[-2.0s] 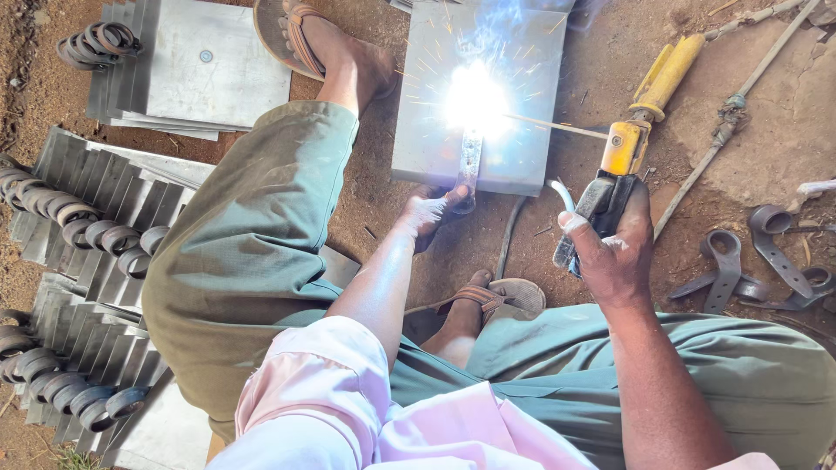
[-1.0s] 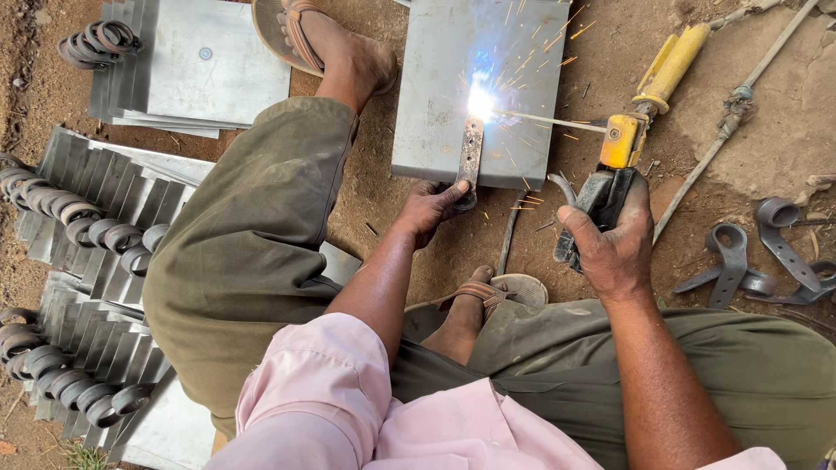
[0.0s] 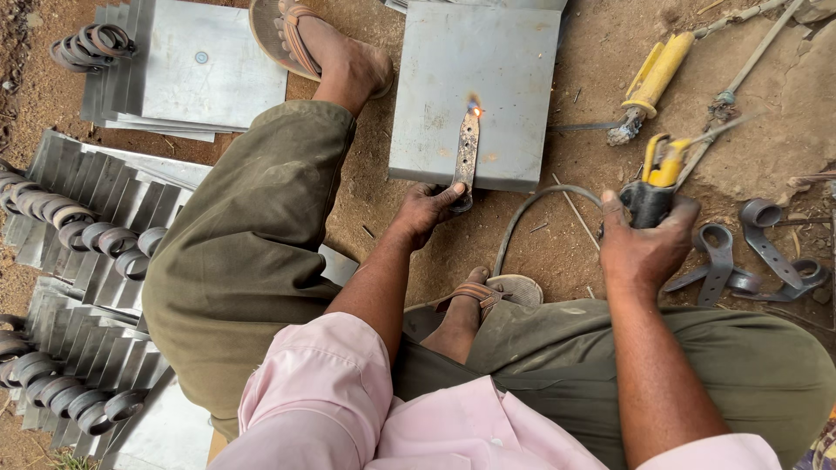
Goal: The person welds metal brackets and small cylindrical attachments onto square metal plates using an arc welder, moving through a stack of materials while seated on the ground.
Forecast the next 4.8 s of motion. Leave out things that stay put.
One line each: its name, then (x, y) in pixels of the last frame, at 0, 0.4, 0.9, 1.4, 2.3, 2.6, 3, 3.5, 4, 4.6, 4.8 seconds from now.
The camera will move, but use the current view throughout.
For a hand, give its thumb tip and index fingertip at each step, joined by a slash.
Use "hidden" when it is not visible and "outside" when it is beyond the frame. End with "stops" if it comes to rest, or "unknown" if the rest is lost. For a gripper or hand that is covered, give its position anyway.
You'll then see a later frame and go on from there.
yellow and black electrode holder: (654, 189) (602, 239) (593, 251) (593, 251) (593, 251) (593, 251) (593, 251) (593, 251) (600, 215) (623, 179) (593, 156)
square metal plate with ring bracket: (475, 98) (475, 98) (471, 96) (481, 90) (475, 116) (526, 85) (461, 160) (467, 167) (471, 161) (458, 150) (458, 150)
left hand: (460, 186)/(459, 188) (455, 193)/(454, 190) (406, 165)/(391, 171) (453, 174)/(409, 163) (395, 132)/(398, 118) (372, 70)/(369, 55) (416, 62)/(395, 58) (419, 147)/(390, 96) (421, 199)/(393, 144) (412, 173)/(390, 112) unknown
right hand: (607, 201)/(658, 202) (587, 269)/(628, 250) (453, 220)/(543, 169) (462, 197)/(556, 158) (554, 143)/(558, 129) (666, 89)/(682, 62) (534, 94)/(545, 100) (573, 170)/(615, 164) (576, 244)/(606, 233) (575, 207)/(629, 144) (553, 187)/(604, 125)

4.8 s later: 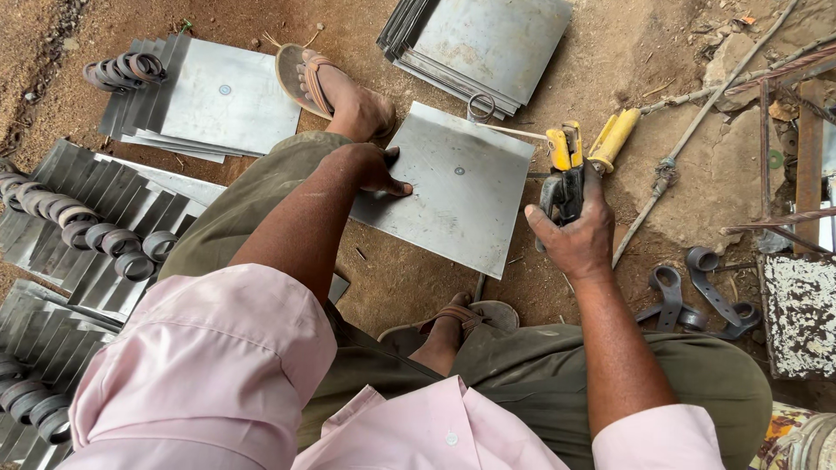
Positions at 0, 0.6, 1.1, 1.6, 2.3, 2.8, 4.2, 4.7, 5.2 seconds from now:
yellow and black electrode holder: (563, 183) (548, 175) (551, 170) (553, 169) (554, 167) (552, 166) (542, 241) stops
square metal plate with ring bracket: (451, 187) (450, 188) (449, 186) (452, 186) (451, 186) (450, 187) (416, 128) (245, 76) (260, 109)
right hand: (532, 208)/(572, 162) (517, 202)/(562, 154) (518, 201)/(565, 152) (520, 202)/(565, 152) (521, 202)/(566, 152) (519, 201)/(563, 153) (537, 240)/(570, 240) unknown

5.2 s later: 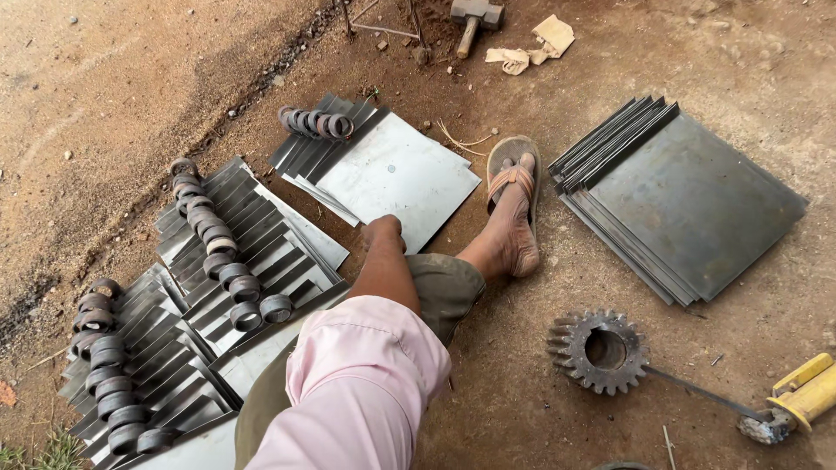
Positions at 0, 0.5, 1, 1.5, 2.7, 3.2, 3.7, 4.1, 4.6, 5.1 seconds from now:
square metal plate: (692, 202) (692, 202) (692, 202) (703, 209) (592, 309) (626, 338) stops
metal strap bracket with ring: outside outside outside outside outside outside (608, 430) (555, 370) (557, 374) (565, 364)
left hand: (391, 220)/(376, 229) (461, 180)/(423, 143) (639, 271)/(680, 194) (679, 221)/(684, 208) (554, 285)/(533, 293) (640, 427)/(615, 360) outside (556, 431)/(563, 416) (564, 428)/(563, 424) (570, 416)/(564, 408)
right hand: (598, 443)/(646, 454) (637, 467)/outside (659, 457)/(721, 460) (678, 454)/(729, 451) outside outside outside outside outside outside

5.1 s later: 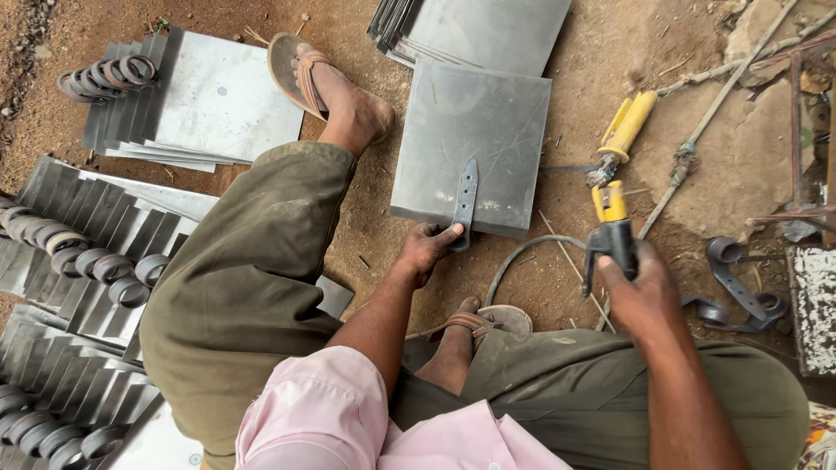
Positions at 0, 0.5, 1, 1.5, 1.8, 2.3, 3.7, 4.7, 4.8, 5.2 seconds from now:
yellow and black electrode holder: (613, 239) (686, 267) (662, 264) (650, 263) (640, 260) (610, 204) (599, 199) stops
right hand: (604, 265)/(617, 251) (655, 276)/(683, 247) (612, 285)/(645, 264) (604, 285)/(633, 253) (597, 276)/(626, 254) (564, 225)/(594, 199) (559, 222)/(583, 203) stops

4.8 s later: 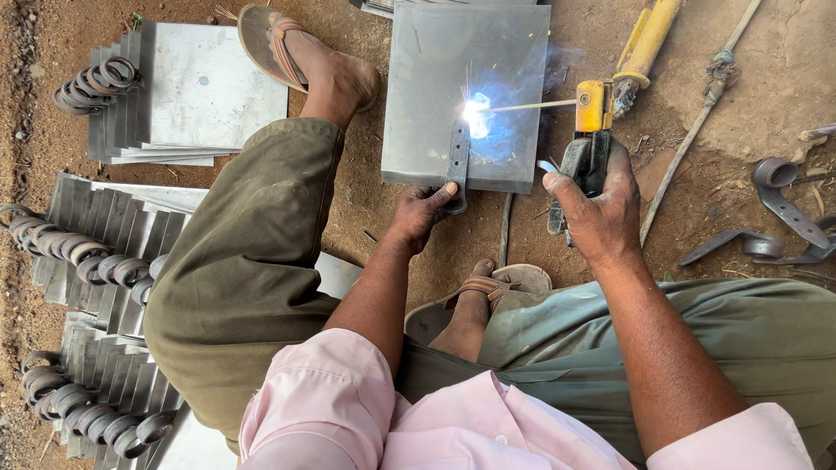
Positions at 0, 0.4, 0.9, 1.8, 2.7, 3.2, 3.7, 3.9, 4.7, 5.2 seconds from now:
yellow and black electrode holder: (588, 146) (588, 146) (635, 158) (607, 225) (607, 225) (607, 225) (607, 225) (607, 224) (605, 219) (648, 134)
square metal plate: (466, 97) (466, 97) (466, 97) (465, 92) (462, 93) (487, 113) (457, 138) (458, 155) (448, 161) (443, 167)
metal strap bracket with ring: (457, 164) (457, 166) (455, 165) (460, 156) (454, 160) (490, 158) (463, 14) (464, 39) (458, 40) (462, 59)
left hand: (451, 187)/(453, 186) (451, 187)/(453, 186) (448, 189)/(450, 188) (418, 166)/(400, 167) (384, 155)/(367, 159) (391, 157)/(377, 117) (386, 43)/(378, 49) (397, 71)/(378, 72) (409, 183)/(377, 128) (406, 178)/(380, 124)
right hand: (549, 177)/(581, 144) (550, 179)/(582, 146) (601, 179)/(650, 173) (454, 207)/(543, 152) (494, 169)/(557, 134) (597, 148)/(602, 126) (535, 51)/(539, 66) (521, 78)/(527, 90) (584, 239)/(620, 233) (629, 150)/(663, 102)

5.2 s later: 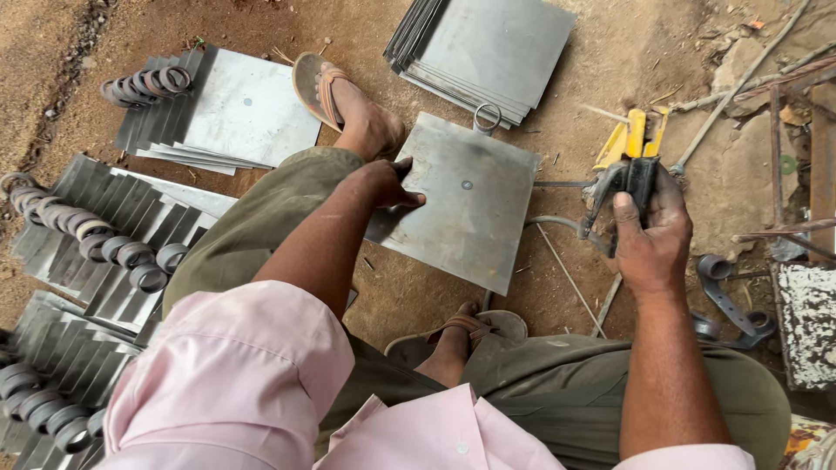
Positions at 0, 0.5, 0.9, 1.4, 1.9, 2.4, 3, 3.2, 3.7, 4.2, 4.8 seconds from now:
yellow and black electrode holder: (631, 176) (568, 175) (546, 166) (548, 160) (546, 157) (546, 155) (545, 152) (545, 151) (544, 148) (605, 156) (579, 205)
square metal plate: (457, 200) (454, 187) (452, 185) (452, 186) (451, 185) (449, 184) (449, 183) (449, 183) (450, 181) (445, 184) (399, 98)
metal strap bracket with ring: (487, 117) (488, 108) (488, 107) (489, 108) (488, 107) (487, 105) (486, 104) (486, 105) (486, 102) (481, 102) (334, 36)
left hand: (424, 203)/(409, 156) (419, 187)/(407, 142) (418, 186)/(407, 141) (417, 189)/(407, 141) (418, 186)/(406, 143) (416, 185)/(406, 140) (416, 184)/(404, 141) (415, 184)/(404, 140) (415, 183)/(405, 139) (404, 171)/(393, 122) (350, 96)/(360, 105)
right hand: (614, 199)/(641, 169) (539, 204)/(569, 174) (519, 196)/(560, 149) (521, 193)/(555, 152) (519, 192)/(554, 151) (520, 191)/(554, 150) (519, 188)/(552, 149) (520, 187)/(553, 147) (519, 185)/(552, 144) (576, 179)/(609, 162) (566, 210)/(594, 212)

